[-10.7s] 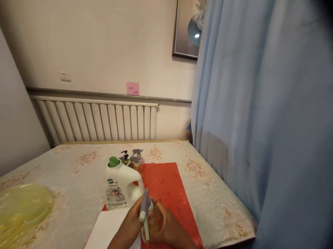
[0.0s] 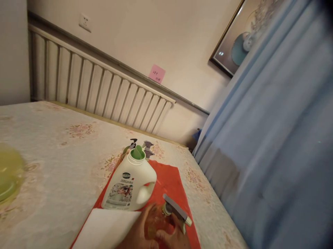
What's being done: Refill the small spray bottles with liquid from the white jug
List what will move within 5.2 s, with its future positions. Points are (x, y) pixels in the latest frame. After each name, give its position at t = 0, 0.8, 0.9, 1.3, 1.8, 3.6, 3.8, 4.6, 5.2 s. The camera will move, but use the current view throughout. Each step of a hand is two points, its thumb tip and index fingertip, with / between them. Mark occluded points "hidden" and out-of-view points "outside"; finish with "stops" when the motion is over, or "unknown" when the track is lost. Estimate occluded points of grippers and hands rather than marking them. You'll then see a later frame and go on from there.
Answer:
clear yellow spray bottle: (157, 223) (156, 224) (157, 224) (158, 225) (158, 226) stops
gray trigger spray head with tube: (176, 209) (176, 202) (177, 202) (189, 195) (207, 195) (164, 186) (164, 187) stops
left hand: outside/(157, 203) (160, 244)/(160, 205) (160, 245)/(162, 206) (159, 246)/(161, 210) (156, 246)/(159, 209) outside/(159, 215) outside/(160, 214) (156, 247)/(158, 207) outside/(155, 211)

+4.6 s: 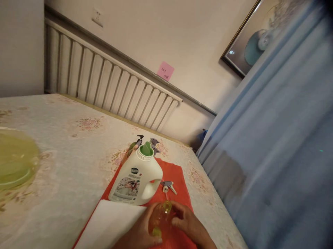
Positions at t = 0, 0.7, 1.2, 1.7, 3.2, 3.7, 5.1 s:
clear yellow spray bottle: (161, 221) (162, 223) (161, 224) (162, 227) (157, 207) (158, 210) (160, 216)
white jug with green spout: (136, 178) (136, 179) (130, 176) (132, 163) (212, 232) (214, 235) (217, 238)
left hand: (161, 242)/(163, 204) (157, 247)/(160, 207) (156, 246)/(162, 214) outside/(163, 215) (153, 223)/(155, 194) (152, 225)/(157, 196) (151, 233)/(159, 200)
right hand: (169, 219)/(164, 203) (149, 183)/(149, 173) (141, 177)/(144, 170) (145, 168)/(150, 159) (222, 235)/(223, 226) (223, 236)/(223, 225) (228, 241)/(226, 231)

